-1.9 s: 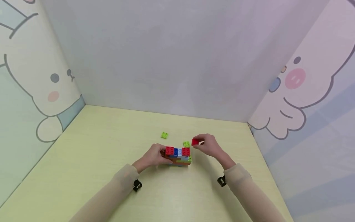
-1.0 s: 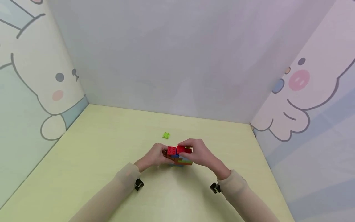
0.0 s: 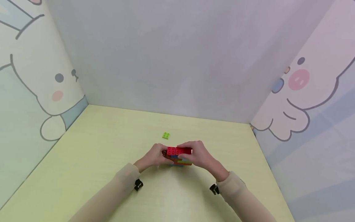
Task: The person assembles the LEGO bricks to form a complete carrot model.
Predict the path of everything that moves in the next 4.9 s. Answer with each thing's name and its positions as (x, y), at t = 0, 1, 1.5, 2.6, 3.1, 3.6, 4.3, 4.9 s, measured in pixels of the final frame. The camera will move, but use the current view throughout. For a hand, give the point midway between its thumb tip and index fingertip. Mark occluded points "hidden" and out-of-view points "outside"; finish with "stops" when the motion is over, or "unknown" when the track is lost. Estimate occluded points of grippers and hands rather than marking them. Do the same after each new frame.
lime green square LEGO brick: (166, 136) (166, 136) (166, 136) (166, 136) (166, 136) (166, 136) (164, 137) (165, 144)
left hand: (174, 161) (174, 161) (174, 161) (171, 162) (162, 142) (167, 137) (165, 138) (166, 146)
right hand: (177, 154) (177, 155) (179, 156) (181, 160) stops

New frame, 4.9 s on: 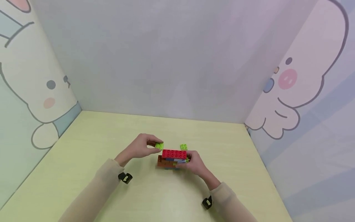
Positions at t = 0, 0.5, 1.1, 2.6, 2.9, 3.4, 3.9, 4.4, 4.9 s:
lime green square LEGO brick: (159, 146) (160, 151) stops
left hand: (161, 148) (163, 154) (164, 155) (167, 159) (167, 160) (166, 162) stops
right hand: (176, 163) (176, 163) (176, 163) (176, 163) (176, 163) (176, 164) (180, 166) (191, 153) (183, 148)

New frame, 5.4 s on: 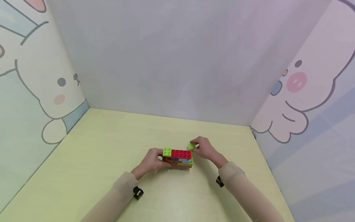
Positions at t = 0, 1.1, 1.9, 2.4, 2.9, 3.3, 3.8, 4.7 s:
multicolored LEGO carrot model: (178, 161) (178, 161) (179, 160) (179, 160) (179, 161) (178, 160) (179, 161) (178, 154)
red LEGO brick: (179, 154) (180, 153) (180, 154) (180, 154) (180, 153) (180, 153) (180, 154) (180, 142)
lime green square LEGO brick: (167, 152) (167, 152) (167, 152) (167, 152) (168, 152) (167, 151) (167, 152) (169, 138)
lime green square LEGO brick: (191, 146) (192, 151) (192, 153) (192, 153) (192, 154) (192, 154) (192, 154) (190, 141)
left hand: (170, 163) (170, 163) (170, 163) (170, 163) (170, 163) (170, 163) (171, 163) (170, 153)
right hand: (191, 148) (190, 154) (188, 158) stops

